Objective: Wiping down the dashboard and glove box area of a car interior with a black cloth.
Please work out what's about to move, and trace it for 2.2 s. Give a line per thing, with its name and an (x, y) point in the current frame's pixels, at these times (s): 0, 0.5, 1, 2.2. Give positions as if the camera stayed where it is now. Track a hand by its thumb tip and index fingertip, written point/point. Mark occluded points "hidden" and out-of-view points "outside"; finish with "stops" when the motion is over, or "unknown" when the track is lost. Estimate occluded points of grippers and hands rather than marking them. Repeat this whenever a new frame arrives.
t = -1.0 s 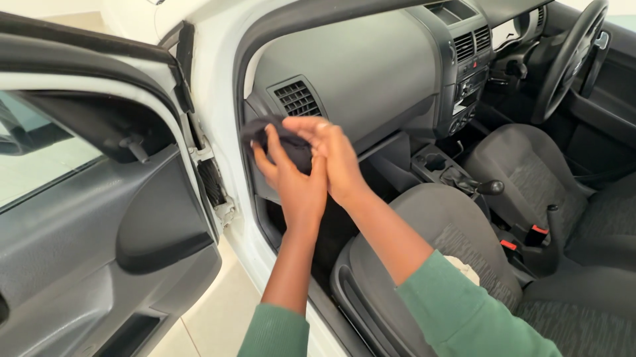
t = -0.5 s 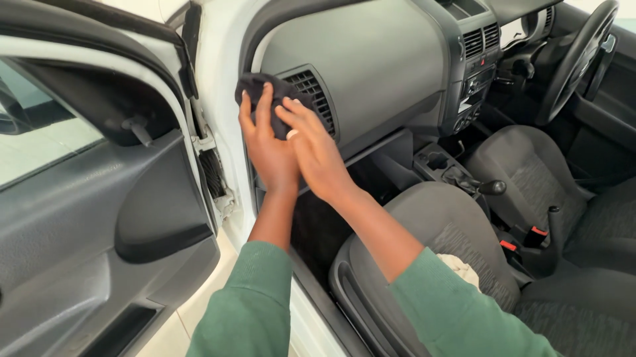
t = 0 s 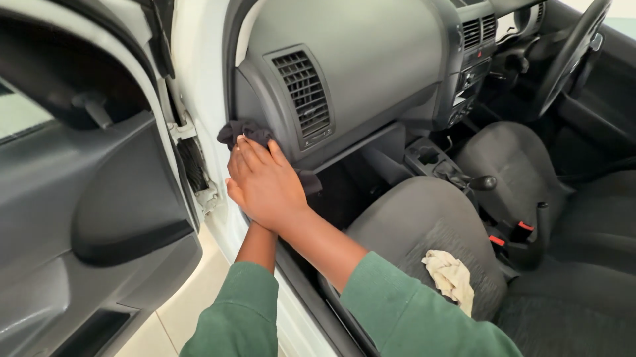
black cloth: (260, 149) (267, 155) (240, 41) (293, 204)
left hand: (270, 133)/(254, 113) (267, 99)/(249, 75) (268, 67)/(255, 37) (317, 221)/(303, 200)
right hand: (230, 181)/(241, 149) (240, 186)/(255, 159) (268, 81)/(263, 53) (314, 212)/(301, 203)

